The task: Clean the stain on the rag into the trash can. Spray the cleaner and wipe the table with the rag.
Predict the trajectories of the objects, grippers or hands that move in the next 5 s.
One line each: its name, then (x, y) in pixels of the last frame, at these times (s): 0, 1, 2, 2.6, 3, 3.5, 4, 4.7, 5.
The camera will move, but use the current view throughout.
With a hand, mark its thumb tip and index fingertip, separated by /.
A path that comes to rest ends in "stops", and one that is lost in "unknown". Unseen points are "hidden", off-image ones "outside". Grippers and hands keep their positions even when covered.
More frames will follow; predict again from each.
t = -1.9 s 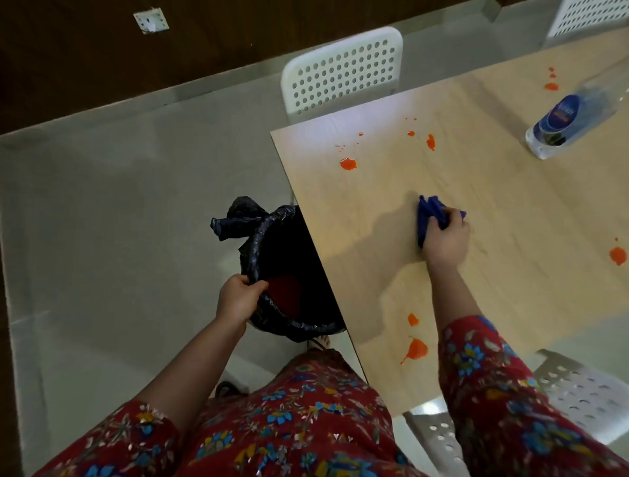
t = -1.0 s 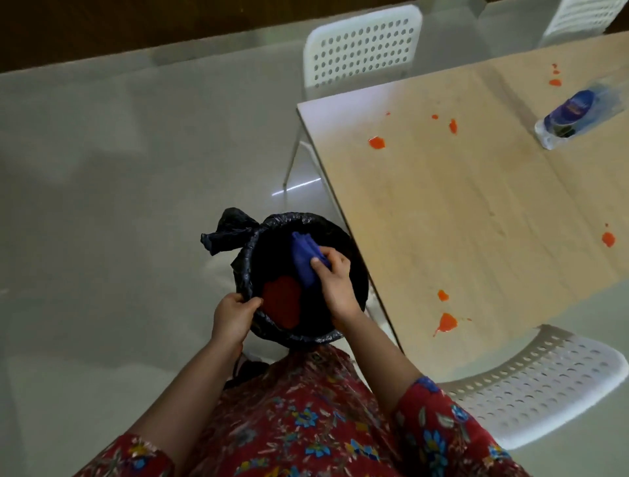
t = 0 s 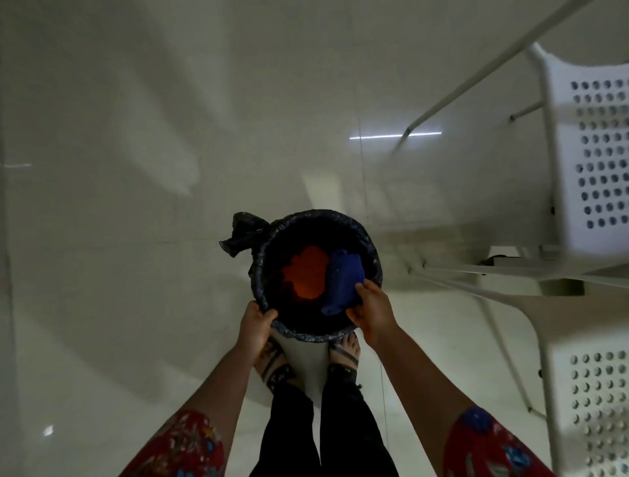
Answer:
trash can with black liner: (316, 275) (297, 263) (297, 263) (297, 263) (297, 263) (297, 263) hidden hidden hidden
blue rag: (342, 280) (333, 290) hidden hidden hidden hidden hidden outside outside
left hand: (278, 314)/(270, 316) (307, 290)/(283, 282) unknown
right hand: (357, 286)/(351, 279) (349, 299)/(343, 289) unknown

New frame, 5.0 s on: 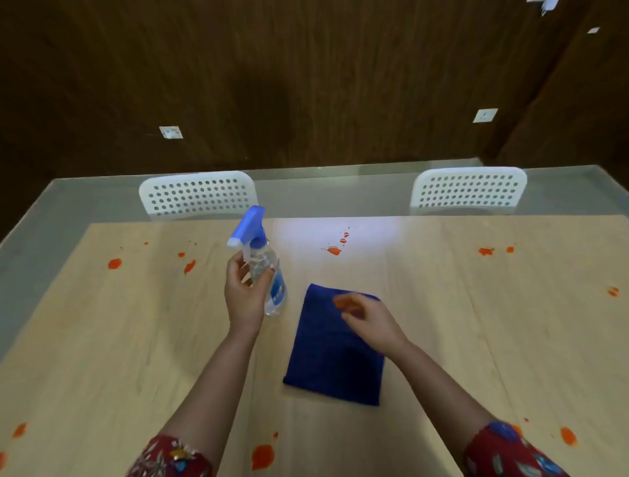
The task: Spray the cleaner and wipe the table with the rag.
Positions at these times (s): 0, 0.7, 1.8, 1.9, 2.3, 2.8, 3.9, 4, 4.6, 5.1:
clear spray bottle with blue nozzle: (263, 268) (283, 280) (616, 333) (623, 337) outside outside outside outside outside (500, 337)
left hand: (271, 266)/(253, 254) (241, 284)/(241, 271) (495, 377)/(471, 316) (496, 377)/(472, 316) (495, 377)/(471, 315) (514, 376)/(512, 329) (506, 382)/(506, 337) (506, 382)/(507, 337) (502, 379)/(500, 340) (339, 328)/(304, 301)
right hand: (346, 313)/(333, 301) (263, 260)/(263, 234) (576, 235)/(578, 269) (586, 240)/(588, 271) outside outside outside outside outside (498, 266)/(490, 253)

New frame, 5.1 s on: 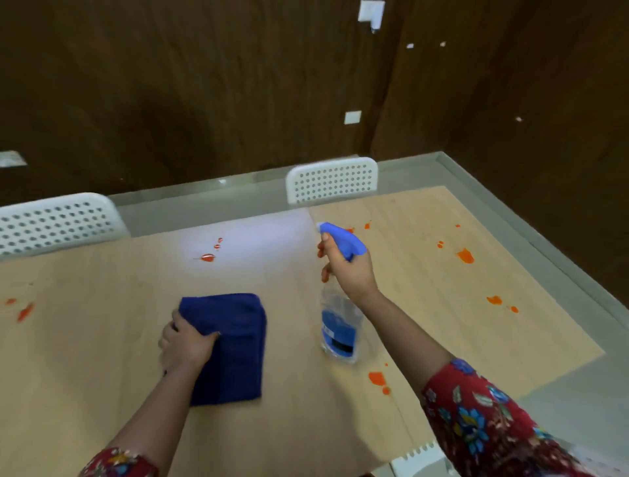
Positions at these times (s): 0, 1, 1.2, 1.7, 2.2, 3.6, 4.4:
blue rag: (225, 346) (309, 359) (377, 351) (406, 367) (398, 376) (430, 349) (361, 254)
clear spray bottle with blue nozzle: (341, 300) (269, 247) stops
left hand: (217, 334)/(177, 316) (303, 325)/(308, 313) (349, 341)/(350, 324) (346, 356)/(334, 321) (344, 357)/(334, 321) (348, 307)/(339, 291) (322, 265)/(313, 251)
right hand: (326, 239)/(319, 230) (332, 340)/(331, 338) (398, 343)/(406, 325) (377, 367)/(375, 342) (372, 376)/(366, 346) (411, 354)/(397, 329) (337, 259)/(330, 243)

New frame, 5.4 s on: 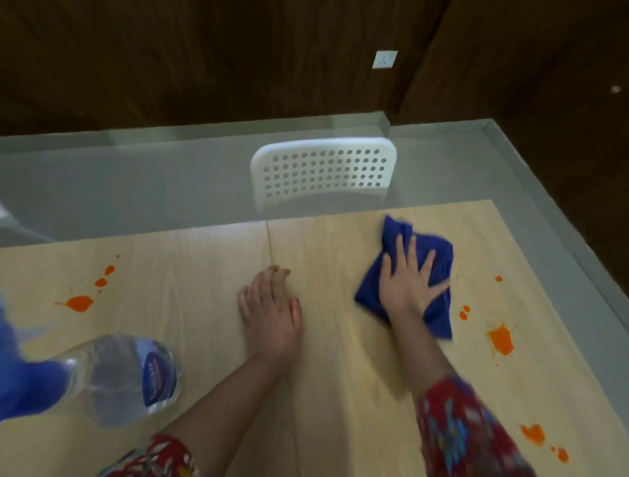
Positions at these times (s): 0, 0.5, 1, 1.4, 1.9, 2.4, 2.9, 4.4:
blue rag: (410, 278) (469, 235) (496, 286) (536, 361) (531, 377) (482, 300) (403, 273) (483, 246)
left hand: (292, 299)/(285, 276) (358, 288)/(355, 257) (361, 286)/(356, 254) (359, 286)/(355, 255) (367, 289)/(356, 255) stops
right hand: (385, 256)/(397, 236) (446, 220)/(459, 204) (477, 264)/(493, 249) (512, 336)/(528, 318) (506, 354)/(513, 330) (463, 285)/(463, 260) (386, 267)/(378, 241) (465, 228)/(481, 216)

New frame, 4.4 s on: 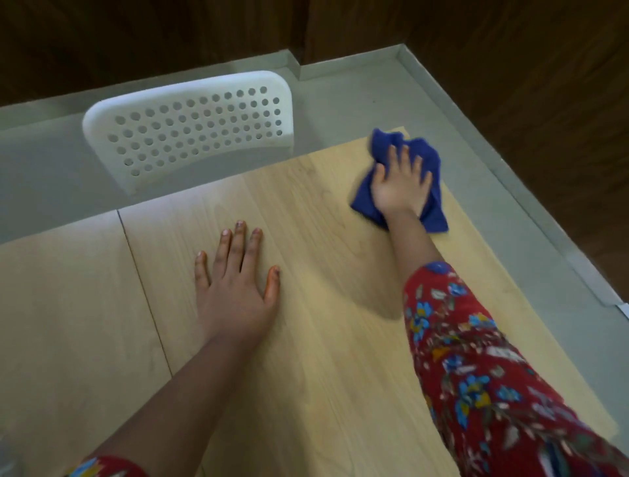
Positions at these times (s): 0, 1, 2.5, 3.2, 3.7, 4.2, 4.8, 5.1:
blue rag: (402, 183) (448, 295) (539, 388) (461, 374) (556, 392) (480, 380) (370, 246) (305, 286)
left hand: (272, 267)/(252, 227) (279, 279)/(272, 240) (321, 351)/(319, 304) (321, 353)/(320, 306) (323, 354)/(319, 304) (211, 393)/(211, 337) (187, 384)/(180, 332) (187, 383)/(177, 331)
right hand: (380, 166)/(396, 148) (419, 278)/(426, 249) (517, 358)/(542, 339) (427, 347)/(449, 314) (534, 339)/(564, 341) (454, 357)/(470, 329) (333, 228)/(355, 201) (275, 291)/(266, 254)

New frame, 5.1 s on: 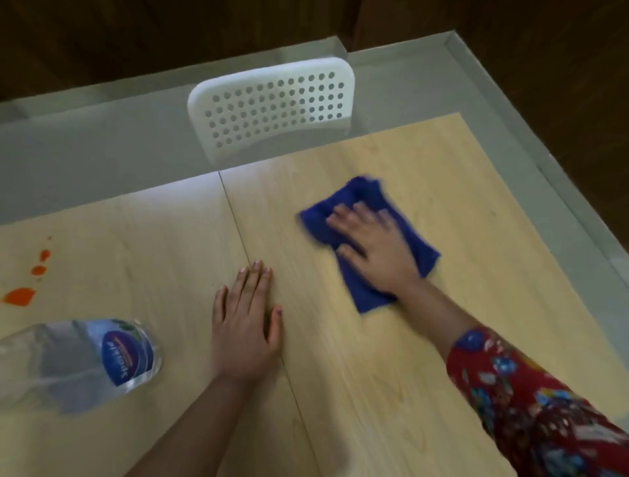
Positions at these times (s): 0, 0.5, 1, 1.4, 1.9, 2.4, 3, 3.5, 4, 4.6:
blue rag: (370, 243) (282, 270) (318, 291) (461, 315) (477, 383) (519, 393) (372, 396) (404, 363) stops
clear spray bottle with blue nozzle: (54, 366) (54, 366) (54, 366) (54, 366) (54, 366) (54, 366) (54, 366) (54, 366) (49, 342) (39, 334)
left hand: (275, 308)/(265, 269) (244, 302)/(217, 262) (249, 300)/(230, 263) (296, 427)/(262, 365) (295, 430)/(273, 367) (302, 439)/(277, 368) (293, 435)/(271, 368) outside/(117, 451) outside outside
right hand: (341, 246)/(334, 216) (254, 279)/(241, 249) (288, 286)/(291, 250) (428, 294)/(446, 267) (439, 360)/(452, 325) (483, 366)/(502, 338) (334, 400)/(325, 357) (303, 347)/(327, 305) (225, 372)/(248, 316) (225, 370)/(249, 315)

